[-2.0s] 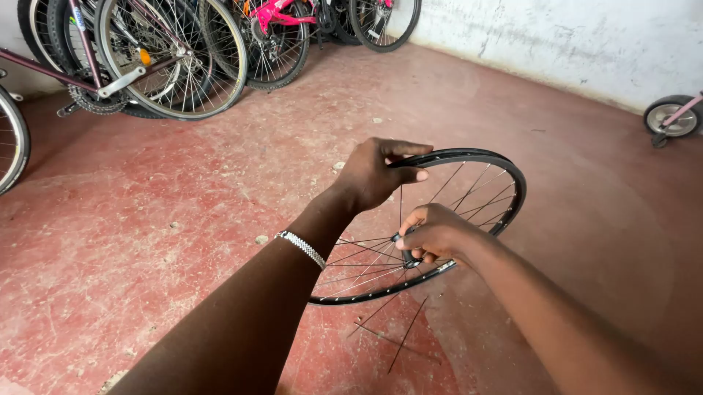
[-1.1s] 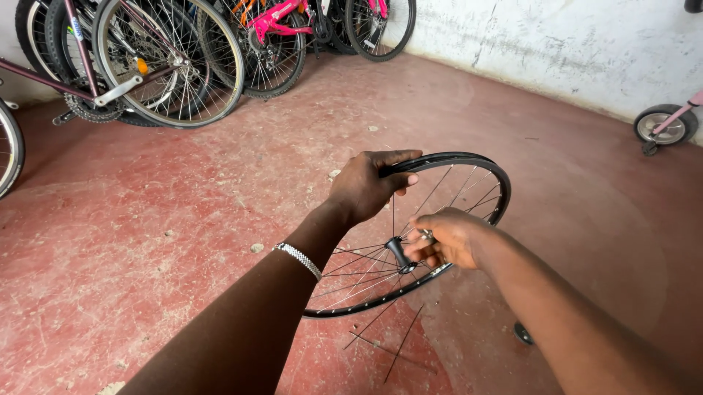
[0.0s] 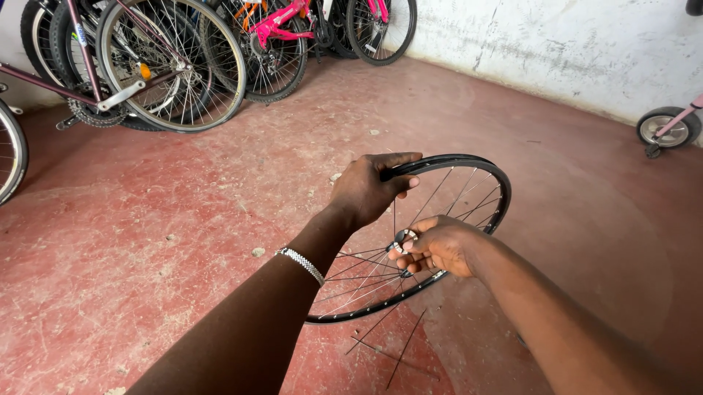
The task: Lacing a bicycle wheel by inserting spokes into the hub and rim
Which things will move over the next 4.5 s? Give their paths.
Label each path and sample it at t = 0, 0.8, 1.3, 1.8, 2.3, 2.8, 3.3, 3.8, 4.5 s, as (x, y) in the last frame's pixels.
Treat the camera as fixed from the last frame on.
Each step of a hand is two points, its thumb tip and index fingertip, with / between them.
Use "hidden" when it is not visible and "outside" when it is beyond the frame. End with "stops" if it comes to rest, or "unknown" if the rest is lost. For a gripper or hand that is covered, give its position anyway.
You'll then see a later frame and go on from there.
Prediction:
black bicycle wheel without tire: (400, 255) (403, 259) (405, 261) (403, 261) (403, 261) (407, 263) (410, 267) (414, 265) (409, 263)
small round metal spoke wrench: (405, 240) (408, 203) (408, 204) hidden hidden hidden (422, 210) hidden hidden
left hand: (411, 181)/(417, 157) (415, 184)/(424, 160) (422, 186)/(431, 162) (413, 182)/(421, 158) (418, 185)/(420, 164) (428, 200)/(437, 174) (437, 239)/(452, 186) (435, 226)/(435, 194) (404, 219)/(409, 190)
right hand: (405, 248)/(399, 242) (402, 207)/(400, 202) (401, 211)/(400, 206) (406, 185)/(398, 182) (403, 189)/(402, 191) (414, 192)/(425, 197) (421, 206)/(436, 216) (417, 210)/(438, 221) (411, 190)/(423, 211)

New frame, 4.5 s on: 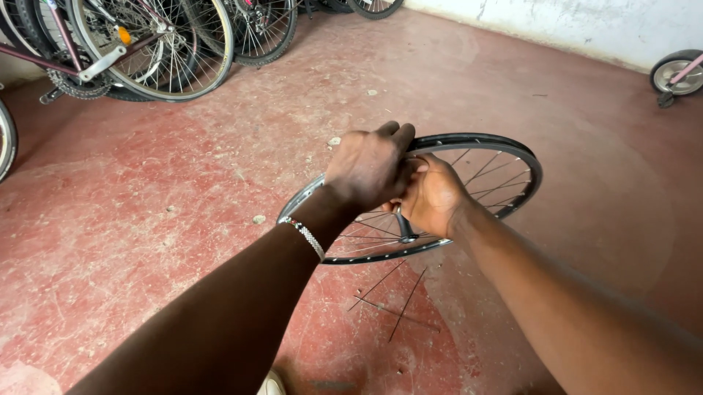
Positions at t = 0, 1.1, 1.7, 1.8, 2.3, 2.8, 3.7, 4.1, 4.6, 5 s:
black bicycle wheel without tire: (405, 222) (385, 225) (391, 231) (390, 230) (396, 227) (398, 224) (386, 223) (386, 221) (381, 222) (385, 228)
left hand: (400, 177)/(405, 147) (401, 155)/(402, 145) (404, 189)/(416, 161) (406, 192)/(413, 163) (412, 187)/(414, 165) (414, 172)/(419, 153) (401, 127)/(381, 152) (402, 119)/(391, 140) (394, 121)/(387, 142) (407, 130)/(394, 144)
right hand: (407, 147)/(420, 168) (373, 161)/(378, 171) (395, 164)/(398, 184) (395, 163)/(401, 189) (395, 179)/(426, 191) (405, 168)/(408, 175) (384, 173)/(382, 185) (403, 153)/(379, 161) (395, 151)/(386, 167) (385, 167)/(390, 178)

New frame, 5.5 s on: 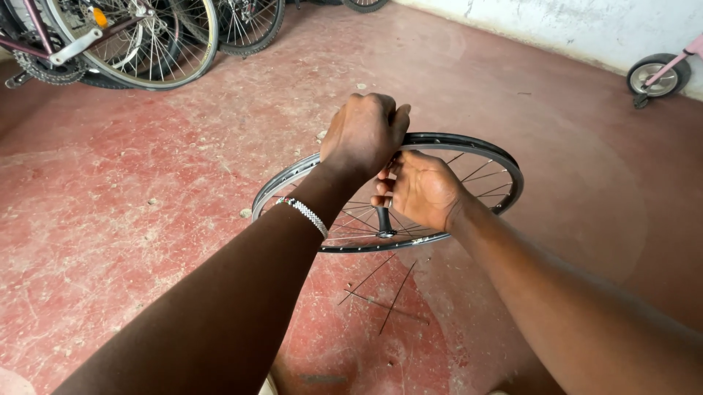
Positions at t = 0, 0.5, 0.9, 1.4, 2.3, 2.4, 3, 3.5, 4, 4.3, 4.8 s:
left hand: (407, 111)/(390, 134) (428, 167)/(403, 156) (402, 179)/(412, 148) (400, 165)/(407, 147) (404, 145)/(392, 127) (406, 149)/(397, 129) (423, 149)/(413, 138) (413, 163)/(416, 144) (426, 155)/(421, 139) (428, 142)/(393, 149) (391, 147)/(404, 126)
right hand: (399, 153)/(382, 161) (391, 172)/(400, 181) (391, 161)/(411, 175) (412, 166)/(432, 179) (394, 147)/(385, 162) (394, 148)/(383, 167) (398, 155)/(392, 171) (391, 166)/(396, 176) (396, 173)/(410, 193) (383, 173)/(390, 198) (394, 165)/(387, 155)

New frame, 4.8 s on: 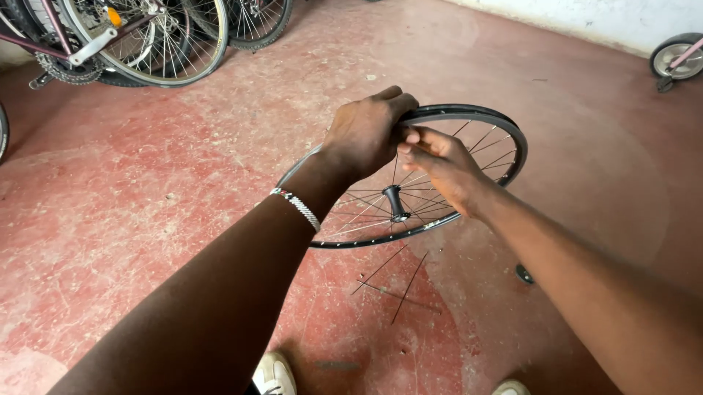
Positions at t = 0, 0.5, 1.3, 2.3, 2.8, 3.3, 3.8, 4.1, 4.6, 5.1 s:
left hand: (402, 135)/(414, 114) (392, 141)/(392, 116) (399, 134)/(380, 117) (418, 155)/(425, 126) (389, 146)/(388, 113) (409, 149)/(411, 128) (409, 144)/(417, 119) (433, 137)/(431, 127) (439, 129)/(427, 134) (439, 120)/(417, 132)
right hand: (405, 153)/(398, 143) (408, 144)/(395, 142) (390, 136)/(385, 138) (415, 152)/(434, 164) (381, 169)/(394, 179) (388, 153)/(394, 162) (398, 166)/(395, 150) (393, 147)/(402, 163) (403, 149)/(418, 166) (415, 131)/(410, 136)

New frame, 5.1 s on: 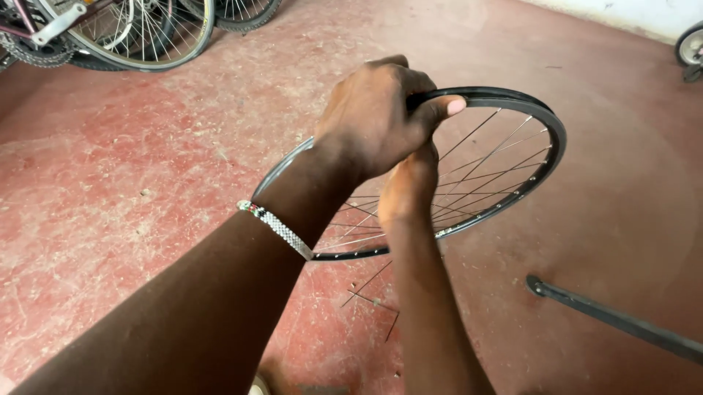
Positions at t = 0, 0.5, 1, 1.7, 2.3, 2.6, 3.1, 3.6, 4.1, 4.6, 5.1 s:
black bicycle wheel without tire: (403, 206) (407, 209) (402, 209) (396, 218) (394, 219) (390, 218) (397, 217) (385, 228) (391, 225) (385, 223) (368, 227)
left hand: (458, 101)/(427, 119) (470, 116)/(441, 117) (439, 118)/(430, 106) (461, 131)/(414, 121) (422, 148)/(410, 117) (427, 136)/(395, 102) (424, 119)/(404, 96) (418, 154)/(393, 123) (422, 162)/(415, 138) (421, 133)/(413, 124) (424, 123)/(398, 120)
right hand: (423, 118)/(417, 125) (426, 125)/(412, 100) (410, 121)/(418, 123) (412, 138)/(419, 148) (418, 146)/(439, 151) (411, 141)/(428, 145) (406, 134)/(398, 105) (395, 184)/(410, 177) (419, 130)/(428, 164) (401, 137)/(409, 134) (392, 141)/(416, 166)

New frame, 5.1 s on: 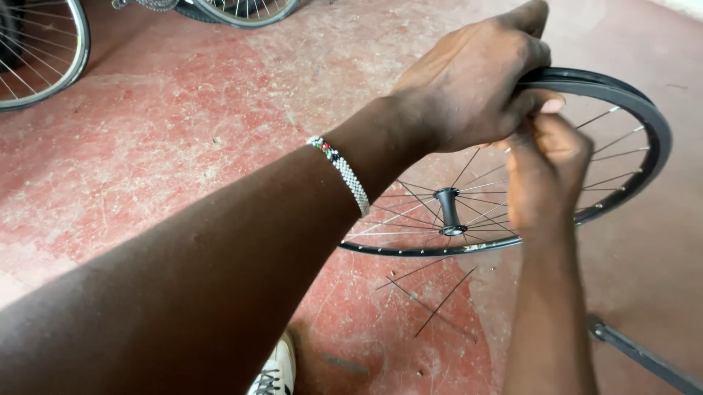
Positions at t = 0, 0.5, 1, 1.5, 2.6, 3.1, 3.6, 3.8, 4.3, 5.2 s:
black bicycle wheel without tire: (449, 206) (451, 201) (467, 200) (458, 199) (457, 202) (460, 210) (477, 206) (476, 205) (472, 204) (482, 205)
left hand: (552, 99)/(517, 92) (577, 89)/(522, 98) (567, 120)/(643, 57) (605, 95)/(569, 81) (591, 100)/(569, 80) (577, 129)/(541, 101) (599, 97)/(543, 90) (605, 101)/(555, 91) (601, 89)/(545, 93) (588, 86)/(569, 67)
right hand: (505, 115)/(523, 150) (527, 109)/(516, 99) (542, 140)/(565, 155) (534, 126)/(533, 96) (562, 131)/(559, 91) (542, 157)/(554, 174) (557, 118)/(532, 124) (532, 132)/(523, 122) (535, 119)/(520, 122) (540, 105)/(567, 69)

